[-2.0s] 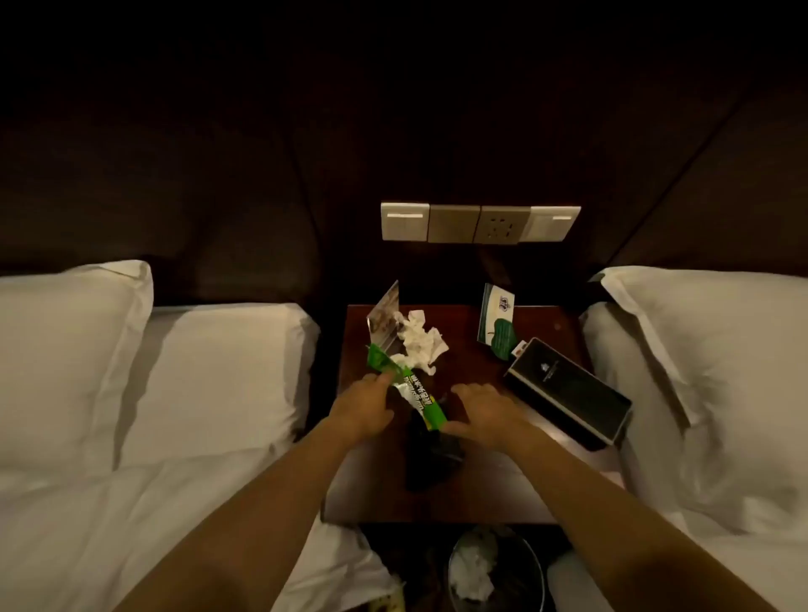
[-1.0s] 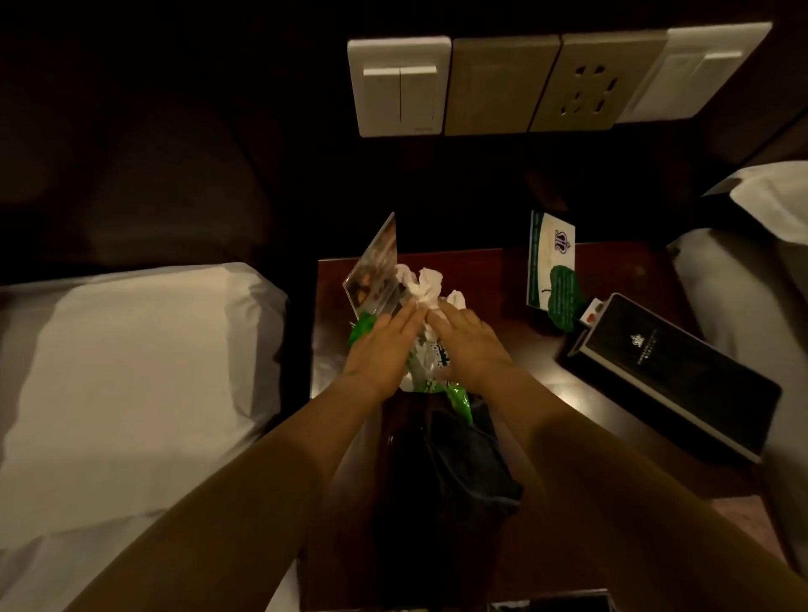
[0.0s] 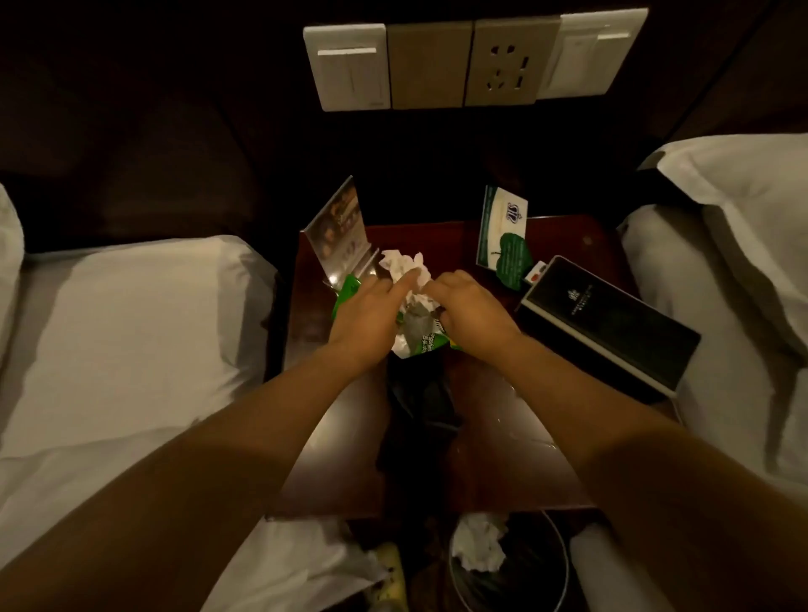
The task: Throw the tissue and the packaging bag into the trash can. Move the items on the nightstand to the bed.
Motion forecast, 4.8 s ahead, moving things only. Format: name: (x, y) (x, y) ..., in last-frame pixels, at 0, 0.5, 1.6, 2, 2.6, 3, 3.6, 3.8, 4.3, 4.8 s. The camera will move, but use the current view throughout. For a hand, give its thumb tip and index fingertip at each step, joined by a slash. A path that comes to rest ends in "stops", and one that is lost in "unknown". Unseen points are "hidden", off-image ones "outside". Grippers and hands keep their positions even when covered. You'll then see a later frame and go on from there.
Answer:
crumpled white tissue and green wrapper: (410, 305) (492, 432) (513, 558) (494, 561) stops
acrylic sign stand printed with 39: (340, 236) (340, 236) (340, 236) (340, 236) (340, 236) (340, 236) (369, 249) (349, 253) (162, 315) (108, 393)
left hand: (388, 315)/(414, 264) (466, 435)/(478, 406) (509, 579)/(512, 542) (505, 567)/(502, 528) (524, 439)/(498, 398) (404, 360)/(361, 333) (346, 269)/(351, 272) (322, 268)/(330, 282) (122, 325)/(95, 320) (73, 406)/(62, 408)
right hand: (454, 309)/(422, 285) (551, 446)/(513, 421) (540, 573)/(530, 538) (531, 574)/(532, 531) (577, 446)/(585, 396) (477, 347)/(484, 304) (373, 256)/(379, 217) (353, 251)/(361, 233) (176, 295)/(162, 279) (111, 376)/(94, 369)

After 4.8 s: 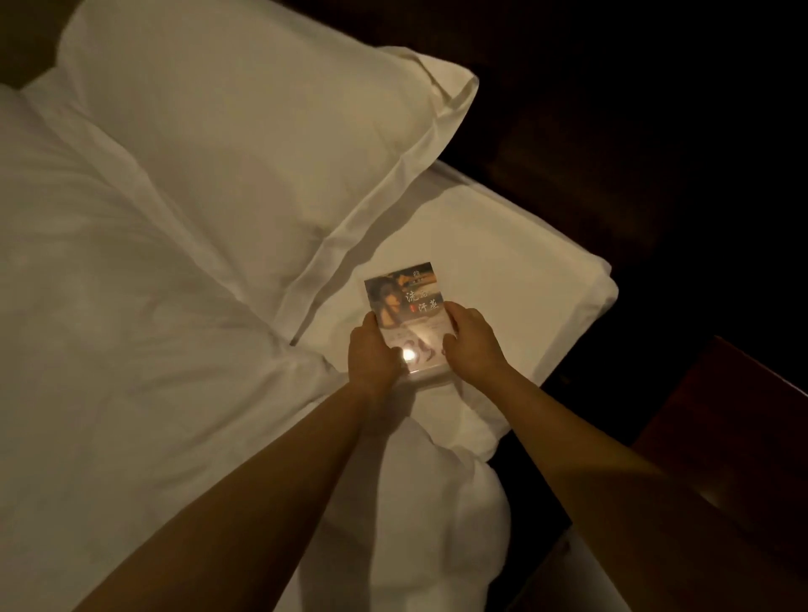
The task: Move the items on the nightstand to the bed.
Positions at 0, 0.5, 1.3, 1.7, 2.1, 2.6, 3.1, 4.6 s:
white card with green leaf: outside outside outside outside outside outside outside (115, 535)
black leather box with crown logo: outside outside outside outside outside outside outside (289, 584)
left hand: (406, 335)/(393, 324) (458, 352)/(451, 319) outside outside outside outside outside outside/(59, 600)
right hand: (451, 335)/(437, 310) (514, 360)/(540, 327) outside outside outside outside outside outside/(267, 504)

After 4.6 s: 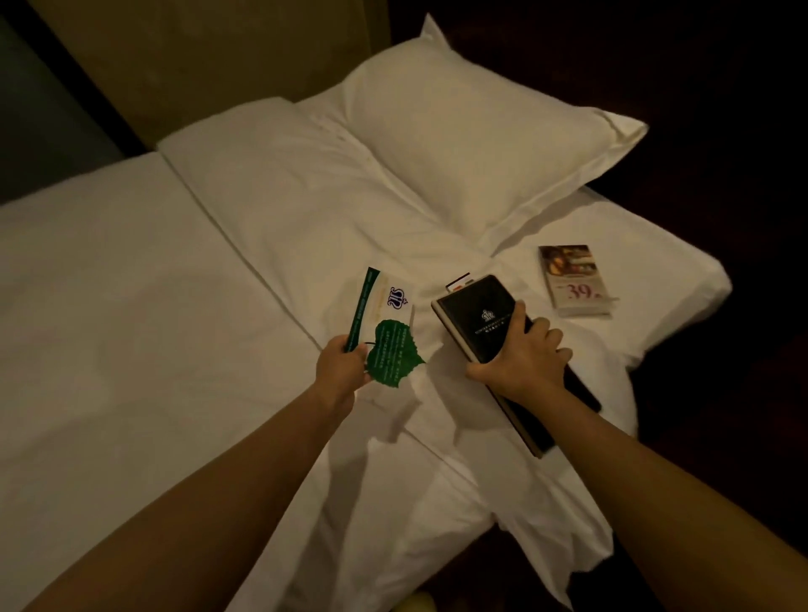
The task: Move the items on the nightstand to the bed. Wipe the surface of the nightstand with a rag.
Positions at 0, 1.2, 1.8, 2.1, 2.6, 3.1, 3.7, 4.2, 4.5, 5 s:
black leather box with crown logo: (514, 361) (484, 354) stops
left hand: (362, 348)/(366, 339) (458, 331)/(450, 298) outside/(803, 432) outside outside outside outside outside outside outside
right hand: (461, 366)/(519, 300) (524, 334)/(568, 312) outside outside outside outside outside outside outside outside

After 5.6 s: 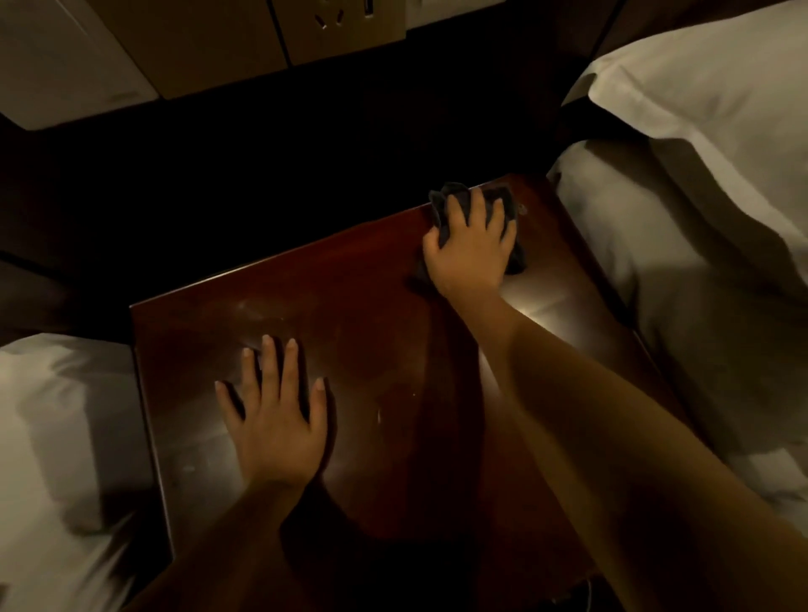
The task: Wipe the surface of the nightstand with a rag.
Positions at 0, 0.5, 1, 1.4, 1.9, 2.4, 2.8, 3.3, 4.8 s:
dark gray rag: (472, 233) (584, 369) (522, 486) (494, 511) (379, 319) (318, 269) (306, 311) (337, 448) (210, 335)
left hand: (315, 379)/(286, 341) (316, 381)/(288, 343) (315, 382)/(285, 342) (290, 484)/(257, 434) (291, 477)/(259, 433) (292, 477)/(257, 433) (290, 477)/(259, 434) (290, 559)/(253, 513) (295, 595)/(250, 545)
right hand: (435, 230)/(454, 196) (548, 363)/(580, 333) (468, 488)/(505, 447) (449, 562)/(463, 478) (329, 341)/(345, 287) (271, 278)/(292, 232) (258, 324)/(273, 275) (282, 480)/(296, 414) (161, 356)/(173, 302)

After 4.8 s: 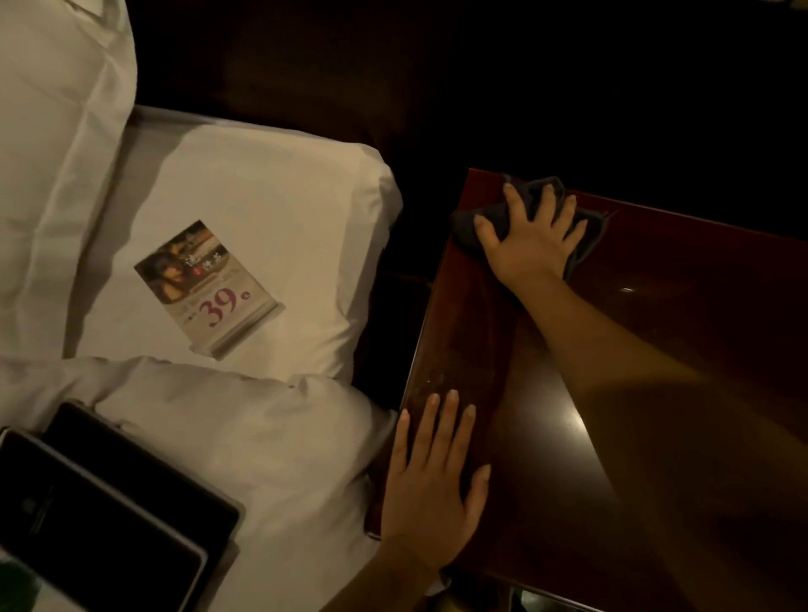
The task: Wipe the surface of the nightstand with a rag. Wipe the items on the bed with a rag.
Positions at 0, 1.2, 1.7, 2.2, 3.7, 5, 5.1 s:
white card with green leaf: (18, 591) (18, 591) outside outside outside stops
black leather box with crown logo: (107, 517) (107, 517) (107, 517) (107, 517) (124, 512) outside outside
dark gray rag: (533, 227) outside outside outside (54, 382) outside outside
left hand: (484, 467)/(466, 405) outside outside outside (43, 550)/(74, 553) outside outside
right hand: (487, 219)/(515, 183) outside outside outside (24, 365)/(36, 332) outside outside

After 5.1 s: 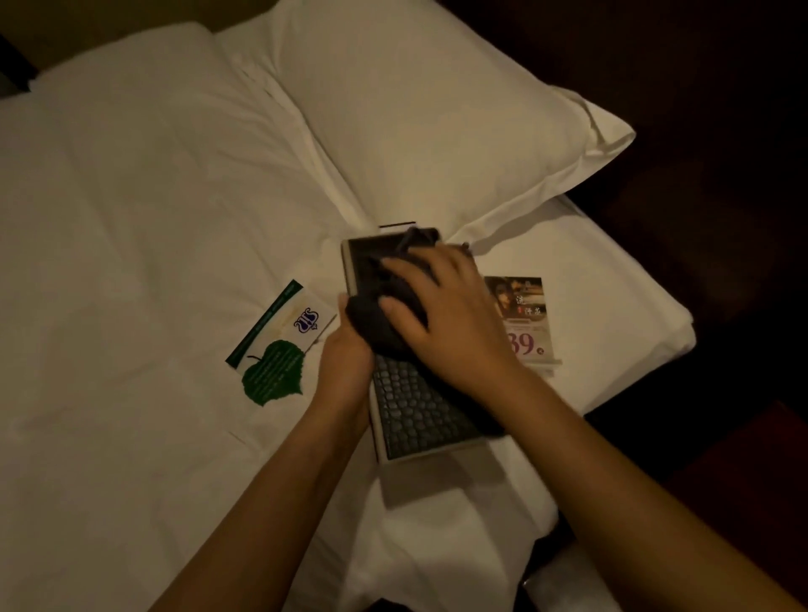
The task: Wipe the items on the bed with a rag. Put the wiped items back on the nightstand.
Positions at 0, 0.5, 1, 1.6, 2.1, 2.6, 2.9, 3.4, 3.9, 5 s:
acrylic sign stand printed with 39: (520, 322) (520, 322) (520, 322) (520, 319) (586, 333) (547, 315) (646, 378) outside outside outside
black leather box with crown logo: (414, 347) (437, 366) (401, 380) (405, 359) stops
dark gray rag: (394, 309) (425, 314) (556, 337) (630, 383) (592, 302) (560, 313) (698, 351) outside outside outside
left hand: (349, 288)/(398, 313) (372, 304)/(412, 336) (364, 336)/(371, 336) (506, 330)/(491, 328) (554, 330)/(576, 323) (529, 331)/(541, 300) (608, 379)/(634, 369) (778, 451)/(795, 466) outside (715, 418)/(728, 404)
right hand: (389, 295)/(390, 256) (417, 308)/(426, 275) (567, 325)/(573, 318) (638, 380)/(644, 372) (590, 294)/(591, 278) (539, 303)/(553, 274) (685, 338)/(697, 319) outside outside (771, 509)/(800, 490)

